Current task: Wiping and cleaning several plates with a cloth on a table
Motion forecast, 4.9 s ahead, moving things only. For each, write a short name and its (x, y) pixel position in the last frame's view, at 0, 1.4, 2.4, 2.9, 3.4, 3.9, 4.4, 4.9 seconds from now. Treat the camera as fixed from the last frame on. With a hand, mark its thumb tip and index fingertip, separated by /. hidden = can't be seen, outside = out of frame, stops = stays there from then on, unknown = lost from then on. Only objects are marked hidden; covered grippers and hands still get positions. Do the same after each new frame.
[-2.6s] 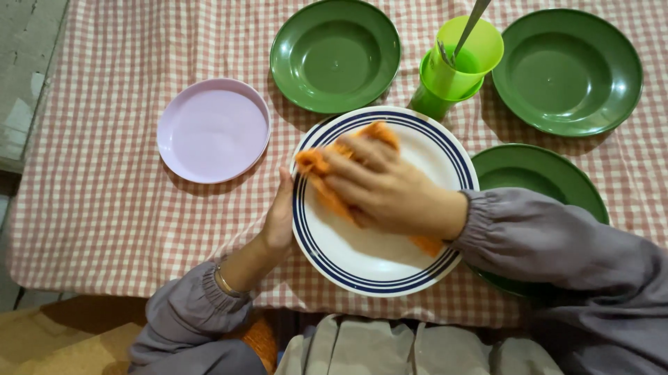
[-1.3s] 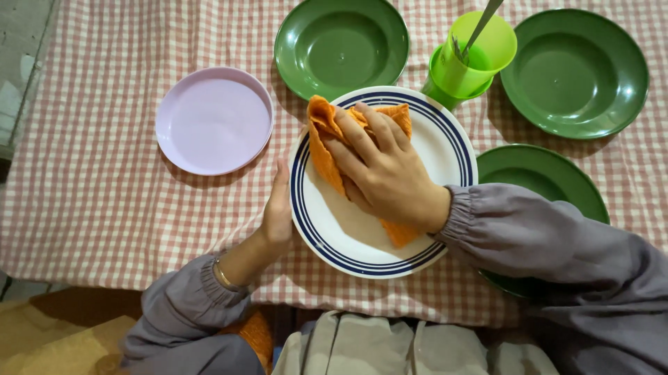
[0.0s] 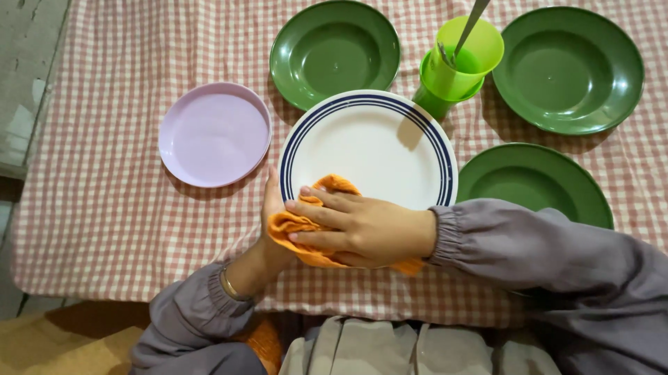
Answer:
orange cloth: (313, 221) (376, 204) (406, 202) (373, 234) (383, 216) (419, 173) (405, 204) (390, 236)
white plate with blue stripes: (368, 177) (378, 196) (390, 197) (386, 196) (381, 191) stops
left hand: (269, 168)/(334, 174) (282, 173)/(338, 160) (285, 178)/(331, 163) (283, 173)/(332, 159) (282, 172)/(328, 159) (275, 171)/(320, 158) stops
right hand: (322, 255)/(294, 239) (384, 233)/(364, 215) (422, 239)/(412, 219) (409, 280)/(391, 245) (414, 266)/(399, 227) (433, 228)/(426, 193) (422, 254)/(416, 226) (413, 277)/(400, 253)

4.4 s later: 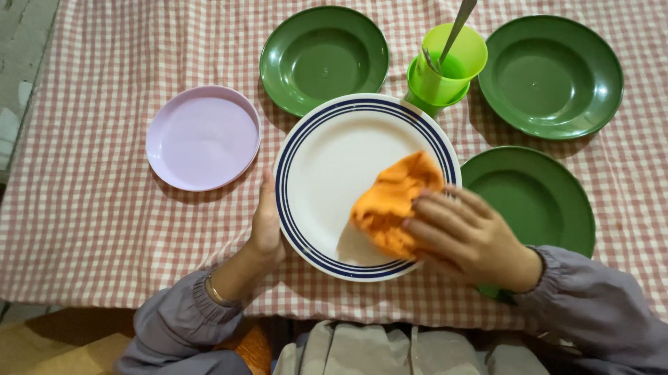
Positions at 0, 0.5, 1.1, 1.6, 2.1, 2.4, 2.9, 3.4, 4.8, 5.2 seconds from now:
orange cloth: (394, 205) (378, 237) (367, 257) (451, 231) (500, 222) (535, 134) (395, 208) (394, 204) (391, 226) (417, 183)
white plate with blue stripes: (367, 187) (367, 189) (383, 218) (381, 212) (406, 170) (396, 180) (391, 179) (390, 187) (388, 184) (379, 170)
left hand: (268, 172)/(309, 158) (270, 172)/(309, 157) (291, 179)/(327, 177) (275, 171)/(315, 169) (312, 206)/(329, 179) (302, 192)/(323, 173) (307, 197)/(327, 177) (312, 203)/(333, 189) (311, 207)/(330, 194) (301, 200)/(320, 184)
right hand: (410, 255)/(403, 227) (401, 278)/(388, 254) (419, 315)/(376, 275) (447, 233)/(454, 232) (485, 168)/(487, 128) (510, 159)/(547, 131) (425, 274)/(401, 244) (423, 252)/(407, 236) (413, 279)/(403, 254) (424, 250)/(419, 217)

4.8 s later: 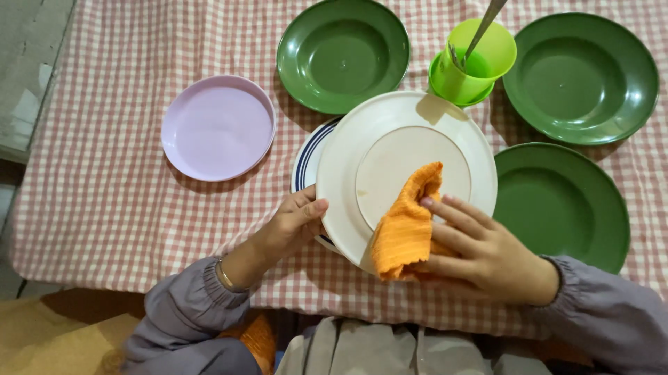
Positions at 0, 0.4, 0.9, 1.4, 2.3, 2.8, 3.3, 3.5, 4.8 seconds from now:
orange cloth: (407, 225) (437, 183) (476, 194) (494, 191) (458, 206) (473, 197) (564, 199) (488, 199) (440, 200)
white plate with blue stripes: (406, 182) (397, 168) (397, 162) (378, 147) (379, 153) (385, 145) (411, 167) (410, 171) (433, 234)
left hand: (325, 202)/(346, 189) (316, 194)/(335, 178) (310, 194)/(330, 176) (296, 200)/(318, 163) (304, 205)/(327, 171) (313, 209)/(331, 186) (322, 220)/(341, 200) (331, 223)/(350, 205) (356, 268)/(373, 259)
right hand: (427, 281)/(418, 255) (440, 251)/(437, 217) (456, 249)/(484, 213) (474, 216)/(505, 199) (460, 216)/(458, 202) (477, 201)/(481, 182) (574, 190)/(590, 185) (495, 250)/(498, 204) (445, 242)/(435, 210)

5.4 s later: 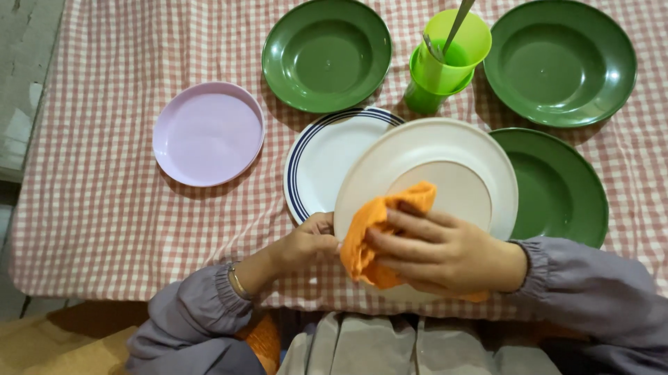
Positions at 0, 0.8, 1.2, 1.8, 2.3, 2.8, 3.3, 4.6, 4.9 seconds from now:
orange cloth: (376, 229) (400, 215) (353, 203) (345, 194) (430, 170) (339, 194) (429, 216) (525, 84) (467, 101)
white plate with blue stripes: (426, 206) (404, 162) (404, 148) (407, 163) (382, 131) (401, 172) (380, 177) (382, 136) (386, 144)
left hand: (345, 246)/(364, 234) (328, 237)/(338, 216) (323, 225)/(340, 212) (330, 231)/(343, 213) (316, 226)/(329, 197) (323, 237)/(335, 217) (298, 217)/(317, 188) (307, 199)/(310, 165) (318, 217)/(327, 202)
right hand: (398, 278)/(379, 259) (396, 253)/(385, 240) (350, 231)/(335, 221) (344, 232)/(326, 214) (421, 203)/(405, 183) (350, 246)/(331, 230) (432, 249)/(414, 255) (491, 131)/(512, 86) (425, 151)/(411, 123)

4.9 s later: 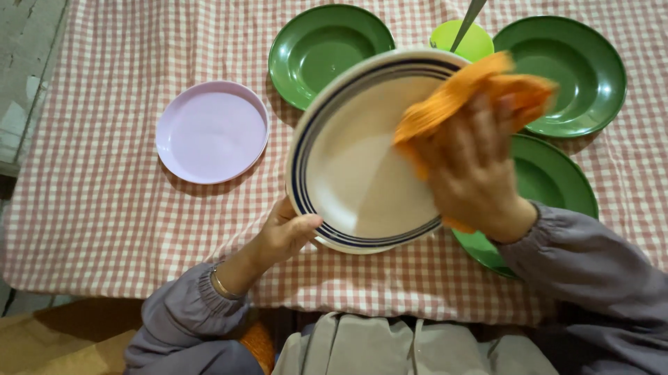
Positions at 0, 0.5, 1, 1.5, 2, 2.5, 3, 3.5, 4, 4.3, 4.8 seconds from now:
orange cloth: (468, 109) (357, 201) (387, 169) (404, 213) (394, 219) (416, 234) (567, 247) (642, 240) (630, 238) (625, 233) (593, 243)
white plate with blue stripes: (388, 149) (394, 149) (395, 179) (376, 160) (318, 126) (321, 128) (346, 161) (355, 222) (351, 207) (353, 205) (288, 193)
white plate with blue stripes: (355, 249) (355, 249) (355, 249) (355, 249) (358, 219) (371, 221) (437, 260) (503, 145) (495, 131) (501, 120) (477, 153)
left hand: (319, 219)/(329, 204) (314, 216)/(324, 187) (312, 213)/(328, 188) (293, 184)/(305, 163) (246, 159)/(258, 143) (250, 157)/(269, 145) (271, 163)/(285, 150) (302, 180)/(315, 172) (303, 170)/(302, 151) (302, 172)/(301, 146) (286, 195)/(356, 157)
right hand: (426, 157)/(414, 129) (379, 241)/(346, 232) (403, 223)/(370, 201) (408, 259)/(396, 254) (387, 240)/(376, 240) (417, 262)/(411, 258) (491, 281)/(486, 260) (634, 164)/(603, 187) (620, 154)/(601, 122) (620, 151)/(590, 119) (577, 227)/(582, 226)

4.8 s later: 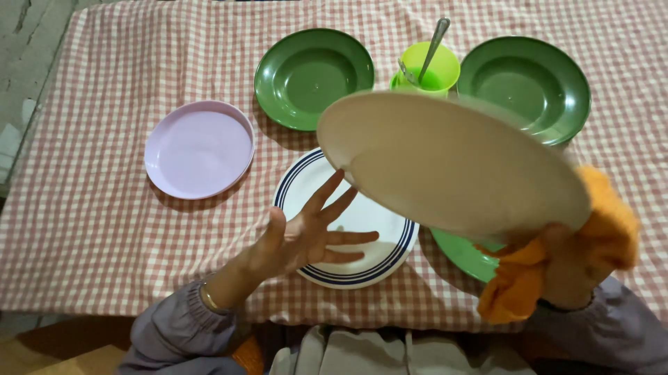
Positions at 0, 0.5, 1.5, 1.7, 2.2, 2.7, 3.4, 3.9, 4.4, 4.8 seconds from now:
orange cloth: (564, 250) (411, 260) (401, 186) (385, 178) (391, 164) (343, 215) (350, 175) (372, 223) (355, 225) (379, 223)
white plate with blue stripes: (452, 167) (366, 212) (370, 217) (377, 220) (365, 208) (373, 216) (379, 219) (366, 189) (370, 193) (359, 185)
left hand: (270, 210)/(339, 172) (263, 199)/(327, 173) (288, 233)/(326, 199) (296, 242)/(330, 209) (280, 238)/(313, 203) (297, 249)/(337, 219) (301, 251)/(331, 223) (299, 237)/(296, 221) (315, 248)/(300, 240) (289, 238)/(317, 197)
right hand: (548, 235)/(553, 234) (434, 317)/(424, 294) (404, 235)/(387, 196) (389, 229)/(365, 205) (406, 232)/(374, 206) (374, 268)/(336, 252) (366, 229)/(346, 210) (372, 262)/(363, 250) (349, 261)/(340, 245) (373, 252)/(368, 238)

